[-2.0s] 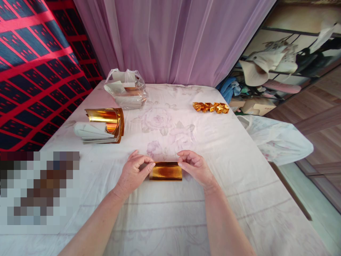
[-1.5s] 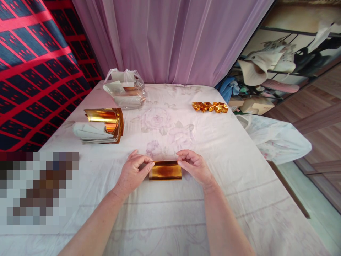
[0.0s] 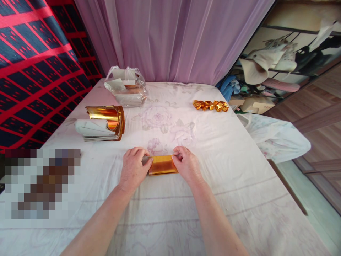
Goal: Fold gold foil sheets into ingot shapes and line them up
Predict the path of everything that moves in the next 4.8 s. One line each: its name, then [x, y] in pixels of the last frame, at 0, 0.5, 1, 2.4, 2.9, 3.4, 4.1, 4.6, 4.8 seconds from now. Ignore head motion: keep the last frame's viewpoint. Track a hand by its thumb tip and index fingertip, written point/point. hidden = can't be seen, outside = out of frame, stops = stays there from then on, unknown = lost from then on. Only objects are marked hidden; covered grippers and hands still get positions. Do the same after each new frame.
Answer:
left hand: [149, 158]/[149, 157] [150, 158]/[153, 159] [153, 163]/[153, 159] stops
right hand: [175, 157]/[172, 153] [175, 157]/[169, 160] [172, 164]/[169, 160] [174, 174]/[167, 160] [182, 174]/[167, 163] [179, 157]/[174, 156] [171, 172]/[165, 172] [169, 173]/[165, 172] [168, 173]/[165, 172]

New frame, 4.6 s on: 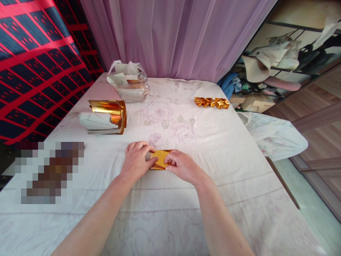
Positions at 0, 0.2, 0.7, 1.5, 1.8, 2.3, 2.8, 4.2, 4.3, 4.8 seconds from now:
left hand: [154, 158]/[154, 153] [154, 158]/[154, 153] [154, 158]/[154, 153] [154, 158]/[154, 153] [155, 158]/[154, 153] [155, 158]/[154, 153] [160, 162]/[154, 153] [152, 166]/[154, 152] stops
right hand: [169, 166]/[165, 165] [169, 167]/[165, 165] [167, 167]/[165, 166] [163, 168]/[165, 165] [172, 168]/[165, 166] [170, 168]/[165, 166] [168, 167]/[165, 166] [156, 167]/[163, 165] [157, 167]/[163, 165] [166, 167]/[169, 168]

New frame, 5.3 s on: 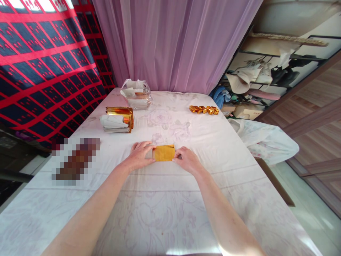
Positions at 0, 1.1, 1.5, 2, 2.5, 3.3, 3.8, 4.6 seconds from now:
left hand: [152, 159]/[156, 148] [153, 168]/[156, 160] [155, 161]/[156, 159] [157, 159]/[157, 159] [157, 157]/[156, 159] [155, 154]/[154, 158] [154, 153]/[157, 149] [168, 169]/[166, 158]

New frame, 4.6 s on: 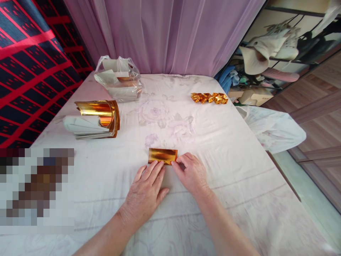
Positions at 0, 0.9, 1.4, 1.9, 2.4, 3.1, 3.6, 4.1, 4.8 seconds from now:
right hand: [174, 160]/[177, 165] [174, 160]/[177, 166] [174, 160]/[177, 165] [174, 159]/[177, 165] [176, 158]/[177, 161] [173, 163]/[169, 163] [168, 160]/[171, 163] [176, 161]/[177, 164] [175, 164]/[169, 164]

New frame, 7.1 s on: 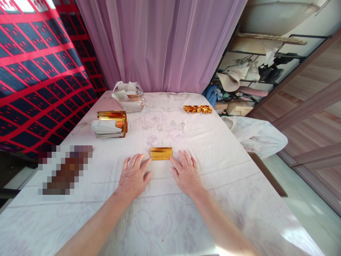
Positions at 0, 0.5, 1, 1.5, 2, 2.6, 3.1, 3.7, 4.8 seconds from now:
left hand: [147, 170]/[150, 160] [169, 169]/[166, 159] [150, 169]/[150, 160] [154, 170]/[153, 162] [160, 173]/[161, 162] [160, 172]/[160, 162] [159, 173]/[161, 162] [159, 172]/[161, 162] [157, 171]/[159, 158]
right hand: [170, 168]/[170, 158] [171, 166]/[169, 157] [171, 166]/[169, 157] [172, 167]/[170, 158] [171, 164]/[163, 154] [163, 167]/[161, 158] [167, 167]/[168, 156] [170, 165]/[169, 154] [174, 152]/[172, 152]

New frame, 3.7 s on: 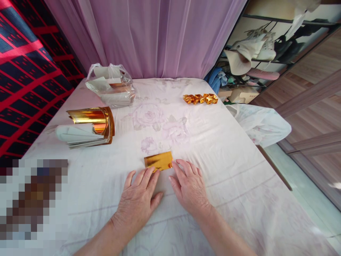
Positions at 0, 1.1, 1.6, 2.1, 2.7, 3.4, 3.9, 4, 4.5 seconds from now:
gold foil sheet: [159, 161] [161, 163] [164, 161] [161, 168] [163, 171] [164, 169] stops
left hand: [159, 188]/[160, 173] [156, 187]/[157, 170] [149, 176]/[146, 162] [146, 177]/[144, 165] [147, 174]/[148, 163] [162, 189]/[160, 169] stops
right hand: [172, 175]/[170, 162] [177, 160]/[173, 160] [182, 160]/[180, 160] [179, 162]/[178, 163] [178, 160]/[176, 160] [179, 157]/[176, 152] [176, 164]/[173, 154] [177, 162]/[173, 154] [183, 160]/[180, 155]

